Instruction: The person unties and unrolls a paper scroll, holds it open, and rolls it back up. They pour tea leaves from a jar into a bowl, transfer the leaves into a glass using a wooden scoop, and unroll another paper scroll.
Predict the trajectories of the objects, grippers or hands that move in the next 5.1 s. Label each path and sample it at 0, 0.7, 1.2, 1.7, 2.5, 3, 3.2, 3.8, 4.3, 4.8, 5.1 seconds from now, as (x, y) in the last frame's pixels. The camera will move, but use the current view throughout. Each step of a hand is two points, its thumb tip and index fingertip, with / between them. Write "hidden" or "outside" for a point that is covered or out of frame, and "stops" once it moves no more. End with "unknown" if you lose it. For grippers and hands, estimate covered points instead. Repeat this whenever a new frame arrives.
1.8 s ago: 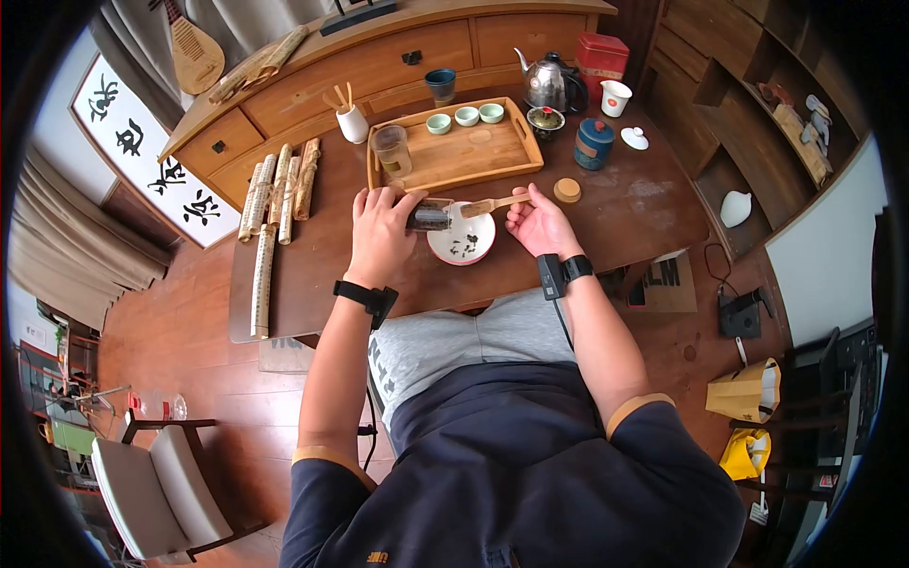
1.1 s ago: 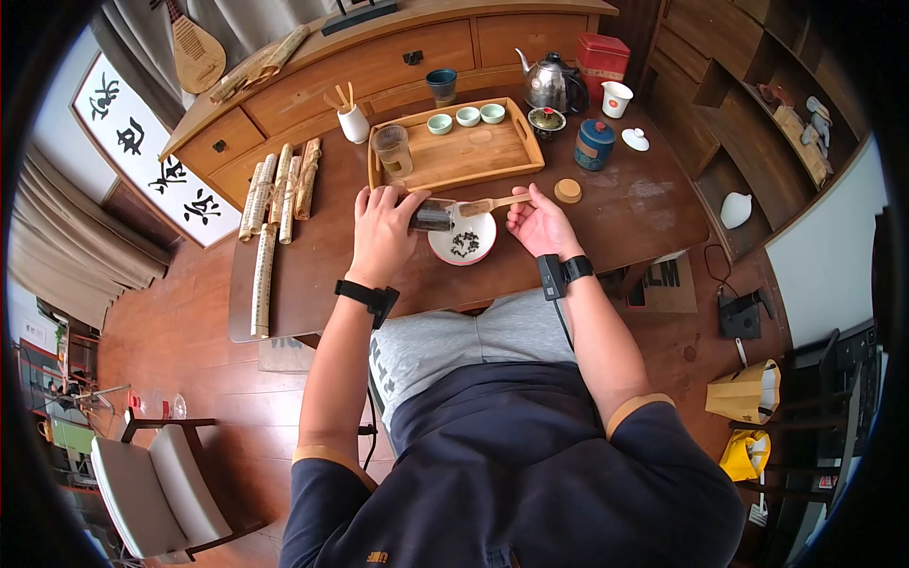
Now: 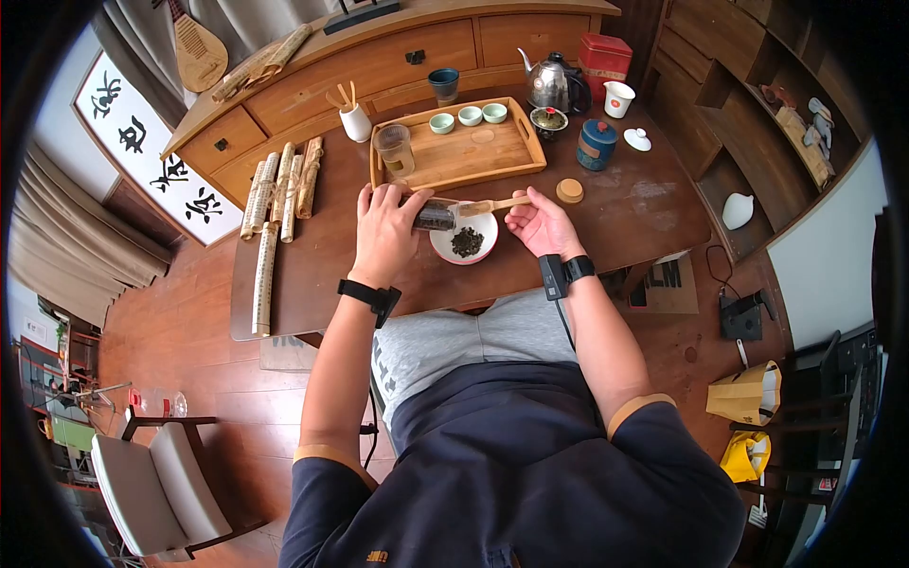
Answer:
left hand: (410, 224)/(427, 191) (411, 221)/(430, 190) (411, 223)/(431, 190) (412, 221)/(433, 191) (409, 222)/(431, 192) (408, 223)/(430, 191) (408, 221)/(430, 191) (409, 219)/(433, 192) (408, 213)/(432, 189) (411, 207)/(434, 188) (415, 205)/(432, 189)

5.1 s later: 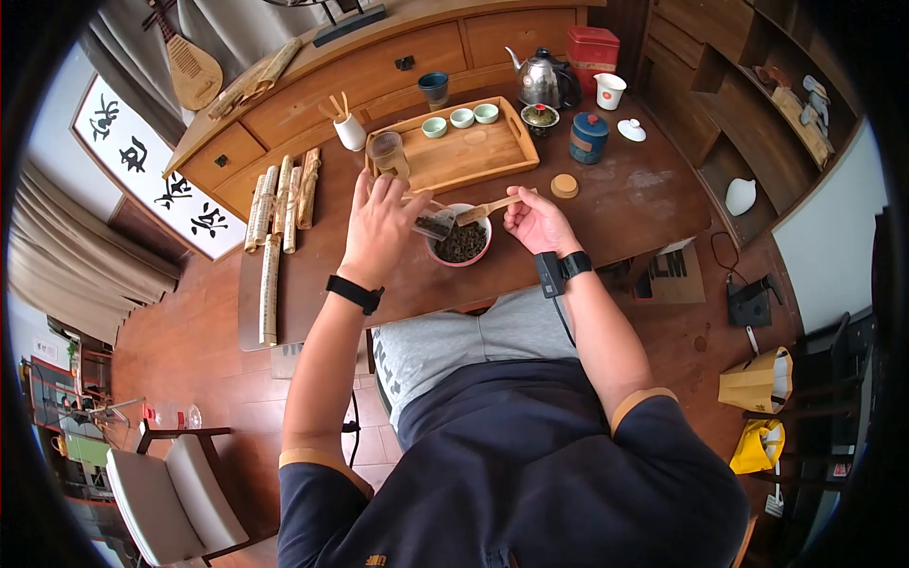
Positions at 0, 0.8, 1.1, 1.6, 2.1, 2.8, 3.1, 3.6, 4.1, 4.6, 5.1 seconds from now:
tall clear glass: (420, 216) (422, 204) (421, 203) (420, 202) (412, 204) (406, 208) stops
wooden tea scoop: (494, 206) (481, 201) (468, 201) (470, 203) (470, 205) (480, 205) (482, 207) (476, 209) (473, 204) (480, 212) (483, 206)
left hand: (407, 210)/(423, 193) (415, 204)/(430, 181) (415, 205)/(428, 180) (408, 204)/(424, 180) (398, 210)/(415, 183) (394, 213)/(406, 186) (392, 209)/(405, 188) (396, 208)/(410, 186) (399, 207)/(412, 187) (394, 207)/(408, 187) (392, 209)/(404, 186)
right hand: (524, 190)/(512, 193) (506, 201)/(489, 192) (488, 209)/(471, 195) (489, 208)/(473, 196) (489, 213)/(473, 199) (499, 208)/(484, 198) (499, 209)/(484, 199) (494, 210)/(480, 200) (494, 212)/(478, 200) (496, 220)/(480, 206) (501, 214)/(488, 199)

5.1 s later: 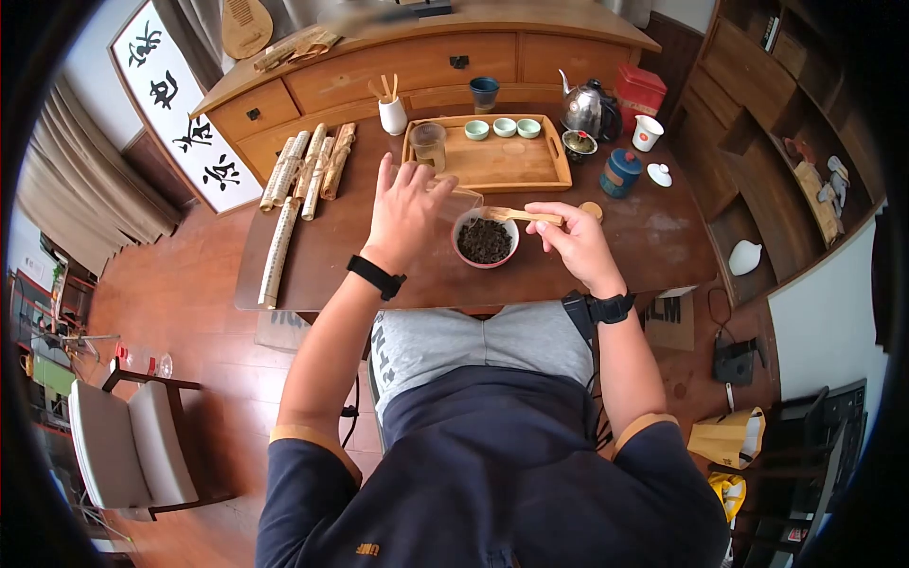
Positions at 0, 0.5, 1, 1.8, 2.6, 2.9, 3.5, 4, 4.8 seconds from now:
tall clear glass: (446, 202) (447, 201) (366, 198) (343, 170) (358, 158) stops
wooden tea scoop: (521, 214) (530, 209) (481, 164) (459, 155) (519, 200) (517, 198) (479, 135) (501, 124) (460, 78)
left hand: (432, 197)/(449, 178) (435, 205)/(449, 177) (388, 206)/(361, 192) (361, 173)/(340, 165) (374, 164)/(344, 153) (359, 213)/(344, 203) (340, 233)/(336, 226) stops
right hand: (538, 225)/(527, 209) (544, 217)/(534, 201) (506, 138)/(499, 143) (461, 126)/(467, 136) (530, 193)/(527, 190) (530, 188)/(528, 184) (492, 99)/(490, 108) (523, 103)/(518, 109) (482, 68)/(480, 69)

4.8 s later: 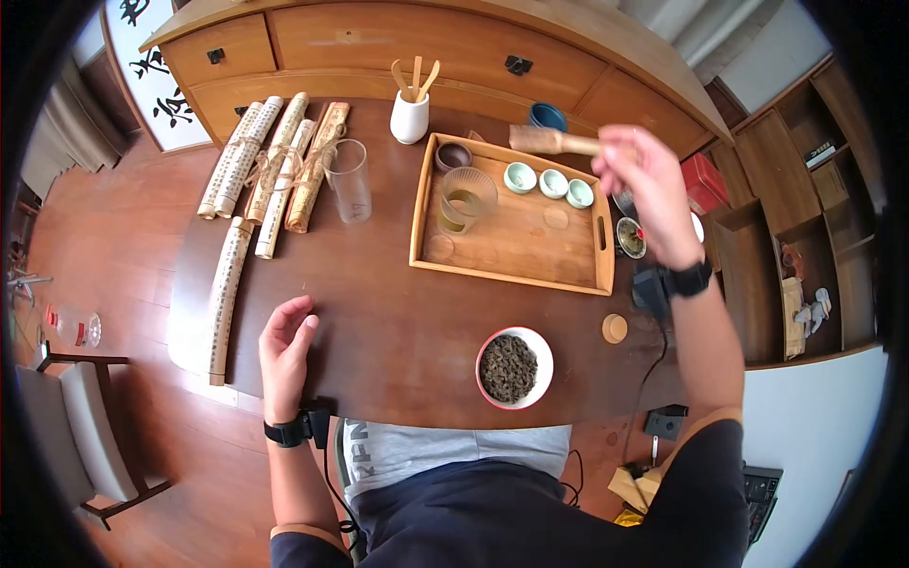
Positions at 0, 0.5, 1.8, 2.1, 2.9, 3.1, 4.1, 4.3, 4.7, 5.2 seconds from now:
wooden tea scoop: (564, 142) (425, 80) (426, 102) stops
calligraphy paper scroll: (224, 298) (224, 298) (469, 370) (484, 391) (501, 412) (496, 413) (491, 416) (493, 412) (498, 411) (514, 409)
left hand: (312, 319)/(308, 300) (254, 331)/(243, 314) (501, 468)/(511, 407) (513, 489)/(516, 445) (550, 540)/(549, 482) (525, 507)/(538, 460) (476, 476)/(508, 444) (469, 466)/(500, 438) (467, 463)/(498, 438) (478, 461)/(491, 424)
right hand: (605, 149)/(595, 141) (432, 60)/(432, 56) (539, 433)/(512, 407) (558, 473)/(549, 460) (529, 543)/(536, 536) (534, 530)/(534, 526) (554, 487)/(575, 473) (567, 472)/(579, 453) (570, 472)/(583, 439) (581, 474)/(597, 441)

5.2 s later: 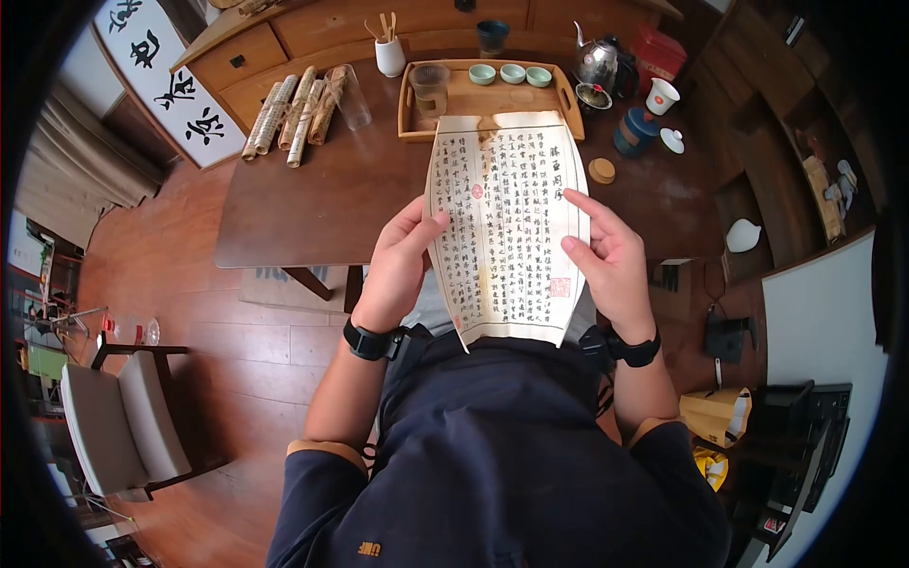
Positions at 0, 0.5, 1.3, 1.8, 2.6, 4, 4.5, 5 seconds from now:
left hand: (440, 214)/(455, 193) (443, 228)/(429, 168) (460, 254)/(442, 174) (459, 251)/(440, 170) (463, 270)/(445, 173) (461, 264)/(438, 166) (465, 267)/(442, 172) (463, 265)/(447, 179)

